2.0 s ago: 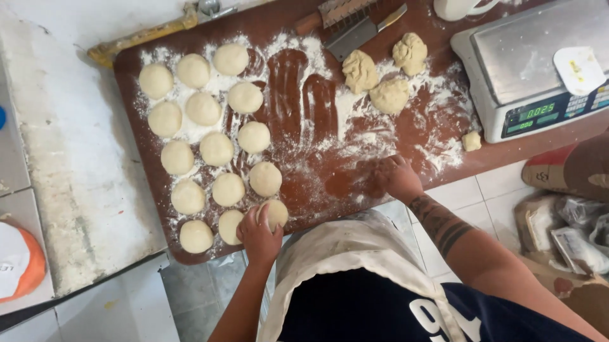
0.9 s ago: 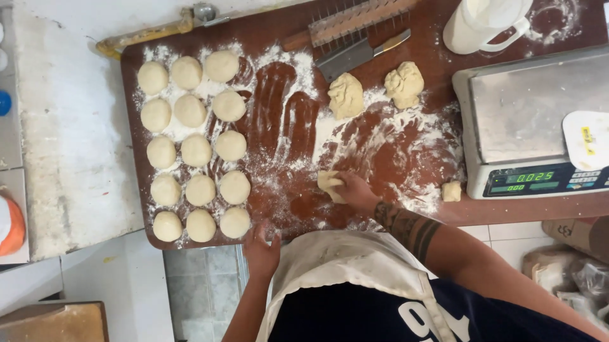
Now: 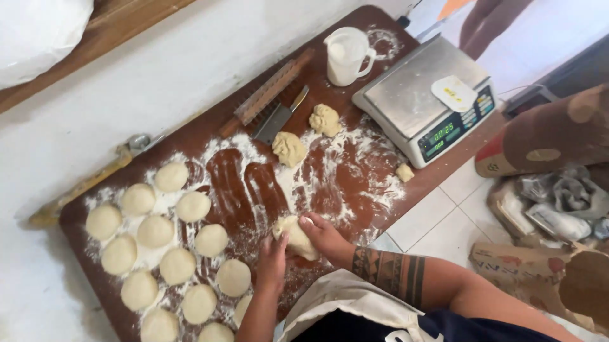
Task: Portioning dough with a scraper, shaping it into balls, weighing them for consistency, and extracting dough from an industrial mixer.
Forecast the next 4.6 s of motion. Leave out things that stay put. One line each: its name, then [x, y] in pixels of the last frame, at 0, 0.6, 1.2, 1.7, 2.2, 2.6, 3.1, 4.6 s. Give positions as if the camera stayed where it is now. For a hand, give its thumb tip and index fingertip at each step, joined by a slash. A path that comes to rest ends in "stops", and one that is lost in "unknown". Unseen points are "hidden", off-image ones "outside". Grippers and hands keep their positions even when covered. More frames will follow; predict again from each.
pale dough portion: [296, 237] [290, 235] [298, 223] [310, 221] [305, 212] [303, 232] [307, 222] [302, 246]
left hand: [284, 232]/[278, 231] [282, 224]/[287, 226] [287, 216]/[295, 226] [276, 225]/[273, 224] [287, 205]/[294, 213] [290, 222]/[289, 224] [278, 215]/[279, 218] [254, 231]/[272, 225]
right hand: [300, 219]/[295, 224] [291, 215]/[282, 231] [297, 203]/[295, 206] [292, 205]/[298, 220] [303, 205]/[308, 201] [286, 211]/[286, 223] [302, 227]/[306, 217] [296, 243]/[300, 241]

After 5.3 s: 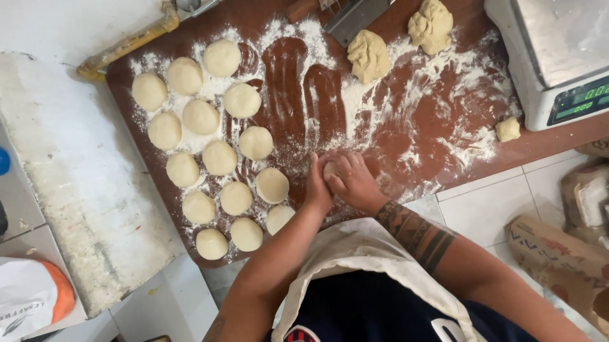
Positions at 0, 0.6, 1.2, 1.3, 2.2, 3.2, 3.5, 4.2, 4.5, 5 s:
left hand: [314, 151]/[340, 148] [313, 161]/[339, 149] [309, 159]/[326, 156] [313, 160]/[334, 154] [305, 163]/[333, 153] [293, 155]/[336, 146] [309, 156]/[335, 156] [307, 155]/[337, 150] [310, 157]/[328, 156] [304, 162]/[318, 155]
right hand: [325, 175]/[328, 161] [334, 170]/[345, 165] [331, 185]/[336, 181] [324, 182]/[332, 169] [319, 180]/[330, 164] [314, 182]/[328, 166] [313, 190]/[324, 183] [322, 177]/[336, 169] [307, 187]/[318, 171] [325, 166]/[324, 166]

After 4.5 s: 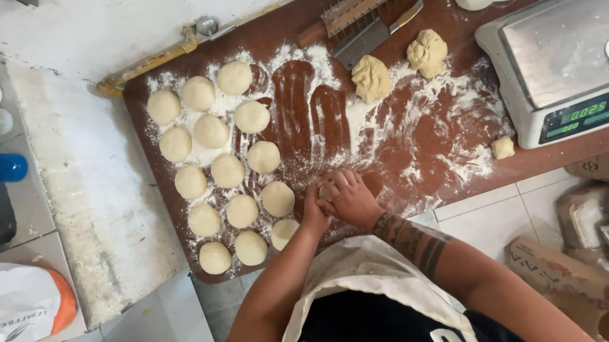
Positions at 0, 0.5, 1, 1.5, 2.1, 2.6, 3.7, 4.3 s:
pale dough portion: [329, 193] [330, 195] [327, 174] [329, 185] [288, 91] [270, 67] stops
pale dough portion: [371, 79] [371, 79] [371, 79] [371, 79] [371, 79] [371, 79] [378, 159] [392, 173]
left hand: [318, 173]/[335, 173] [312, 178]/[325, 172] [334, 164]/[319, 149] [335, 191]/[325, 175] [238, 215]/[238, 209] [270, 280]/[267, 277] [297, 221]/[299, 213] [399, 164]/[397, 162]
right hand: [315, 202]/[325, 186] [333, 181]/[331, 182] [451, 173]/[446, 173] [413, 168]/[406, 174] [272, 83]/[288, 81] [305, 103]/[309, 87] [388, 162]/[384, 156] [407, 151]/[399, 160]

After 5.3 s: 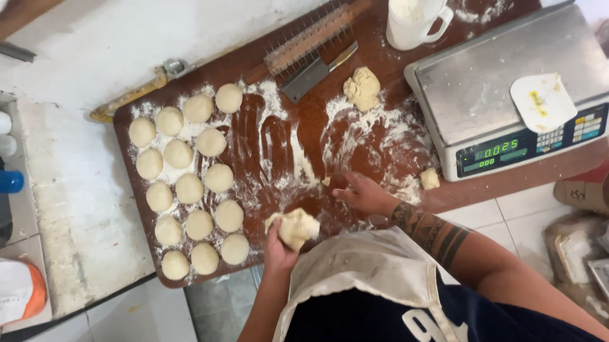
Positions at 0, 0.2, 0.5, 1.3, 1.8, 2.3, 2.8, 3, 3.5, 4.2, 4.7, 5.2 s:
pale dough portion: [295, 228] [280, 246] [271, 262] [246, 247] [240, 249] [245, 243] [258, 238] [267, 238] [277, 246] [292, 201] [286, 207] [272, 213]
tiny dough scrap: [326, 181] [326, 181] [326, 181] [326, 181] [326, 181] [342, 153] [359, 123] [366, 110] hidden hidden hidden hidden
left hand: [280, 215]/[286, 214] [259, 235]/[268, 231] [246, 250]/[259, 245] [224, 232]/[234, 228] [217, 232]/[227, 231] [224, 229]/[230, 224] [236, 223]/[242, 222] [243, 225]/[255, 219] [252, 234]/[266, 228] [265, 196]/[281, 184] [266, 207]/[251, 186] [249, 196]/[261, 200]
right hand: [328, 196]/[337, 178] [372, 145]/[391, 122] [318, 158]/[321, 138] [279, 197]/[290, 172] [310, 211]/[313, 194] [327, 191]/[334, 183] [366, 150]/[366, 147] [364, 108]/[371, 107] [345, 113]/[351, 96] [317, 183]/[302, 192] [286, 210]/[283, 202] [266, 216]/[272, 198]

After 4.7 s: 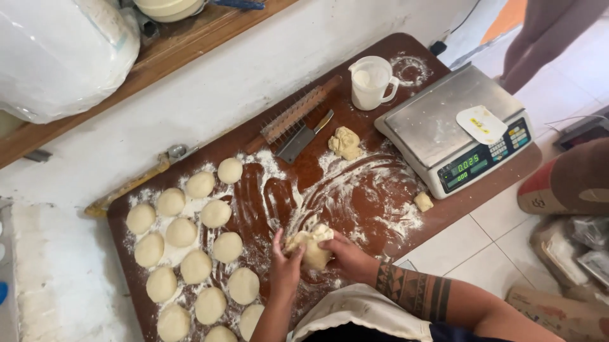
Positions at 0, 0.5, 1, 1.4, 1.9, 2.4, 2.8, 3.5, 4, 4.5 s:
pale dough portion: [313, 247] [297, 260] [300, 254] [305, 248] [306, 252] [315, 237] [289, 243] [301, 257] [309, 263] [294, 245]
left hand: [302, 242]/[279, 230] [281, 238]/[289, 243] [290, 233]/[292, 234] [291, 233]/[291, 234] [293, 237]/[304, 241] [275, 258]/[283, 261] [267, 230]/[280, 233] [291, 238]/[299, 247] [285, 246]/[290, 248] [274, 237]/[284, 245]
right hand: [319, 244]/[312, 240] [301, 253]/[300, 239] [303, 229]/[298, 230] [306, 229]/[302, 236] [303, 239]/[304, 235] [304, 235]/[317, 237] [304, 223]/[295, 231] [291, 232]/[288, 247] [296, 260]/[308, 253] [292, 241]/[299, 235]

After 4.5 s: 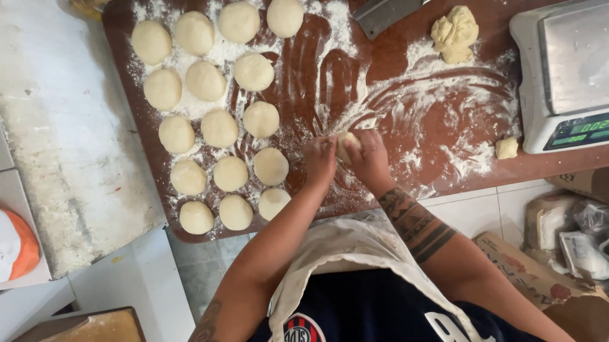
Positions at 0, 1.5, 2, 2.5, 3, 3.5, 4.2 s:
pale dough portion: [349, 148] [331, 159] [338, 172] [329, 168] [327, 167] [333, 173] [333, 168]
left hand: [334, 134]/[338, 145] [310, 140]/[310, 140] [296, 147]/[318, 134] [305, 147]/[323, 146] [307, 152]/[328, 145] stops
right hand: [346, 142]/[354, 137] [322, 147]/[326, 150] [326, 161]/[334, 158] [326, 170]/[331, 165] [320, 173]/[325, 163] [326, 161]/[335, 156] [317, 168]/[333, 159]

